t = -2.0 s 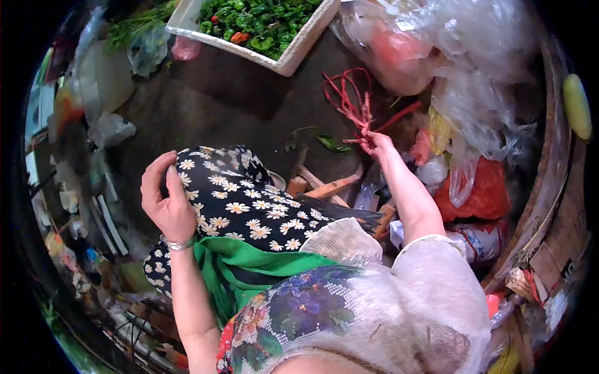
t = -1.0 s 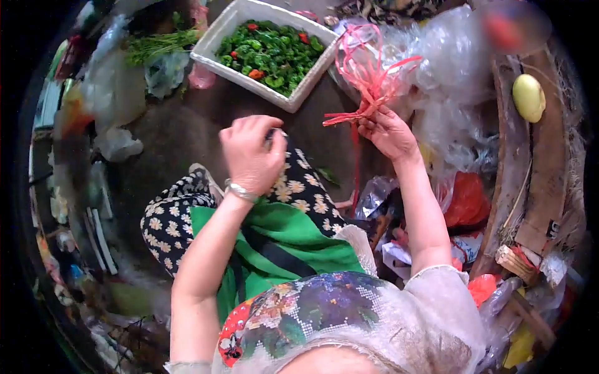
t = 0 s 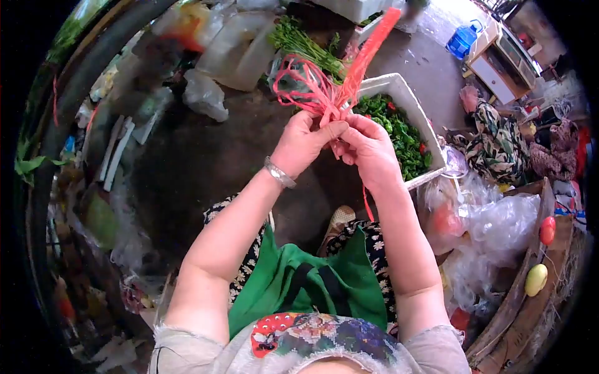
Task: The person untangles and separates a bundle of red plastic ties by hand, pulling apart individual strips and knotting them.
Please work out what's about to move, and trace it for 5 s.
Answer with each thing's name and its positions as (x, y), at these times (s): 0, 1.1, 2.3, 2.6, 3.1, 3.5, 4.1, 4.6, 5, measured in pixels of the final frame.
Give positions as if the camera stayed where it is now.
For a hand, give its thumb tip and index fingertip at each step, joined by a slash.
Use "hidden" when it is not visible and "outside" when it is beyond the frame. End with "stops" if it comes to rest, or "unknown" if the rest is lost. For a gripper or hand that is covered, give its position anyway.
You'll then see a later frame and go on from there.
bundle of red plastic ties: (329, 103) (370, 112) (356, 142) (353, 147) (351, 162) (360, 160) (353, 159) stops
left hand: (342, 121)/(343, 119) (256, 80)/(258, 80) (349, 136)/(353, 130) (346, 135)/(350, 132) (344, 148)/(350, 143) (360, 145)/(359, 141) (348, 141)/(348, 137) (353, 140)/(353, 135) (351, 142)/(353, 133)
right hand: (341, 126)/(335, 122) (410, 122)/(404, 116) (368, 135)/(367, 127) (366, 137)/(361, 132) (364, 152)/(366, 145) (368, 143)/(370, 142) (363, 144)/(358, 138) (366, 136)/(362, 134) (365, 139)/(361, 136)

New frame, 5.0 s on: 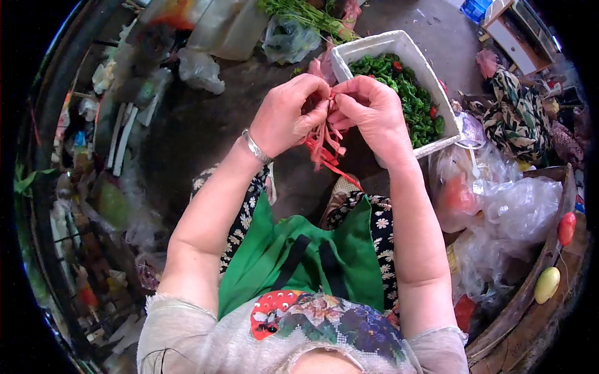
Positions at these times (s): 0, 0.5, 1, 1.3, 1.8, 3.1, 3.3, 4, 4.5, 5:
bundle of red plastic ties: (327, 126) (330, 129) (323, 106) (323, 101) (325, 108) (333, 114) (327, 118) (339, 112) (335, 121) (335, 105)
left hand: (323, 103)/(324, 93) (320, 103)/(322, 94) (313, 96)/(316, 86) (314, 95)/(317, 86) (320, 108)/(327, 100) (327, 101)/(329, 94) (322, 105)/(327, 98) (329, 102)/(335, 95) (332, 106)/(334, 99) (324, 86)/(326, 84)
right hand: (339, 98)/(335, 95) (335, 104)/(339, 93) (335, 94)/(336, 86) (337, 97)/(335, 87) (338, 111)/(346, 102) (347, 93)/(346, 84) (343, 107)/(341, 97) (355, 84)/(353, 79) (351, 94)/(347, 94) (377, 69)/(362, 81)

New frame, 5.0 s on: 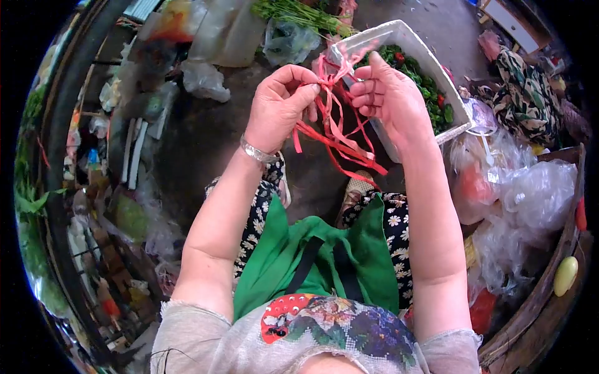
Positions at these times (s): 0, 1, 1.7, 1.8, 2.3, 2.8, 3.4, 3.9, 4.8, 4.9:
bundle of red plastic ties: (331, 103) (339, 95) (308, 67) (310, 66) (270, 83) (280, 96) (325, 108) (322, 109) (333, 117) (333, 118)
left hand: (317, 85)/(320, 82) (326, 89)/(322, 86) (216, 59)/(214, 60) (200, 65)/(199, 66) (182, 79)/(184, 79) (247, 60)/(245, 59) (302, 74)/(307, 68) (273, 61)/(299, 70) (306, 85)/(313, 80) (304, 85)/(312, 80)
right hand: (371, 60)/(358, 75) (363, 66)/(356, 73) (446, 60)/(437, 56) (456, 60)/(452, 61) (493, 79)/(486, 79) (341, 90)/(346, 76) (349, 83)/(339, 76) (356, 75)/(351, 63) (334, 84)/(332, 91) (333, 85)/(331, 92)

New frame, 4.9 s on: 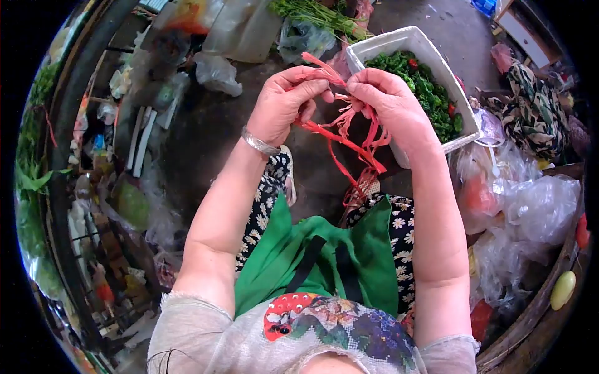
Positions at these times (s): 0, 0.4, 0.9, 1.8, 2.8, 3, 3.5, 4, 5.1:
bundle of red plastic ties: (348, 117) (345, 118) (333, 101) (333, 97) (345, 119) (345, 111) (335, 108) (333, 111) (327, 107)
left hand: (322, 82)/(330, 79) (322, 81)/(329, 82) (320, 79)/(326, 83) (318, 76)/(320, 85) (325, 90)/(327, 85) (318, 78)/(307, 61) (325, 83)/(328, 79) (324, 86)/(327, 83) (318, 79)/(317, 61)
right hand: (351, 85)/(348, 92) (345, 89)/(339, 93) (344, 93)/(342, 85) (338, 96)/(341, 90) (347, 87)/(340, 88) (353, 82)/(348, 85) (344, 92)/(346, 87) (338, 92)/(338, 87) (332, 97)/(331, 92)

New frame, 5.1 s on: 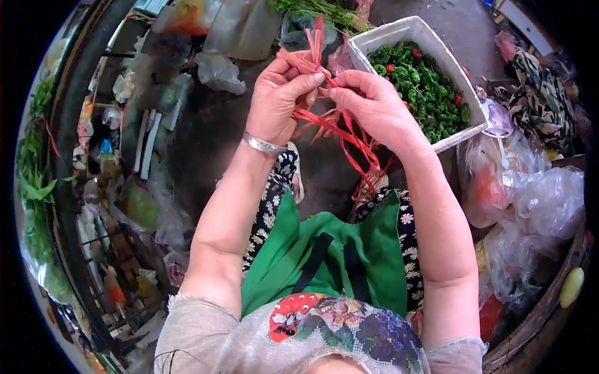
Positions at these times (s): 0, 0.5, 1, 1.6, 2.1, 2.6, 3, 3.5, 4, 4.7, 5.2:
bundle of red plastic ties: (328, 101) (318, 106) (387, 85) (424, 72) (414, 92) (353, 98) (340, 110) (346, 108) (340, 114) (340, 125) (330, 95)
left hand: (316, 72)/(315, 54) (297, 62)/(305, 51) (322, 93)/(324, 99) (213, 53)/(214, 71) (205, 58)/(202, 70) (302, 69)/(304, 59) (332, 77)/(339, 59) (328, 78)/(328, 69) (330, 87)/(332, 86) (326, 82)/(328, 83) (220, 51)/(228, 49)
right hand: (332, 91)/(331, 86) (327, 123)/(335, 112) (413, 43)/(409, 48) (466, 47)/(464, 48) (445, 41)/(435, 38) (360, 71)/(352, 76) (338, 83)/(333, 86) (348, 79)/(344, 85) (347, 84)/(344, 93) (346, 80)/(335, 86) (366, 96)/(368, 97)

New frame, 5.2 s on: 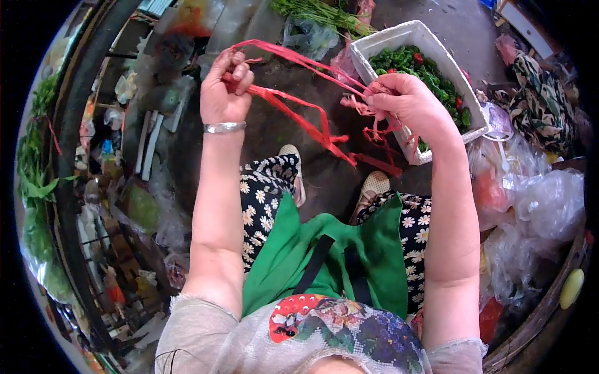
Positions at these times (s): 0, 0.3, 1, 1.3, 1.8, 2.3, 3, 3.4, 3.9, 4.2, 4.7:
bundle of red plastic ties: (332, 98) (336, 91) (361, 94) (369, 98) (354, 106) (336, 104) (346, 97) (353, 104) (347, 122) (343, 123) (330, 125)
left hand: (224, 53)/(232, 51) (194, 65)/(199, 65) (207, 55)/(214, 56) (218, 53)/(222, 53) (239, 49)/(245, 48) (286, 67)/(285, 68) (331, 83)/(333, 61) (338, 88)/(344, 85) (330, 84)/(337, 84) (320, 80)/(327, 82) (299, 74)/(310, 71)
right hand: (368, 99)/(370, 100) (389, 88)/(391, 91) (404, 59)/(393, 64) (409, 57)/(398, 60) (370, 91)/(377, 78) (371, 83)/(375, 76) (348, 72)/(340, 64) (352, 83)/(360, 85) (354, 90)/(358, 92) (354, 91)/(355, 91) (343, 90)/(348, 89)

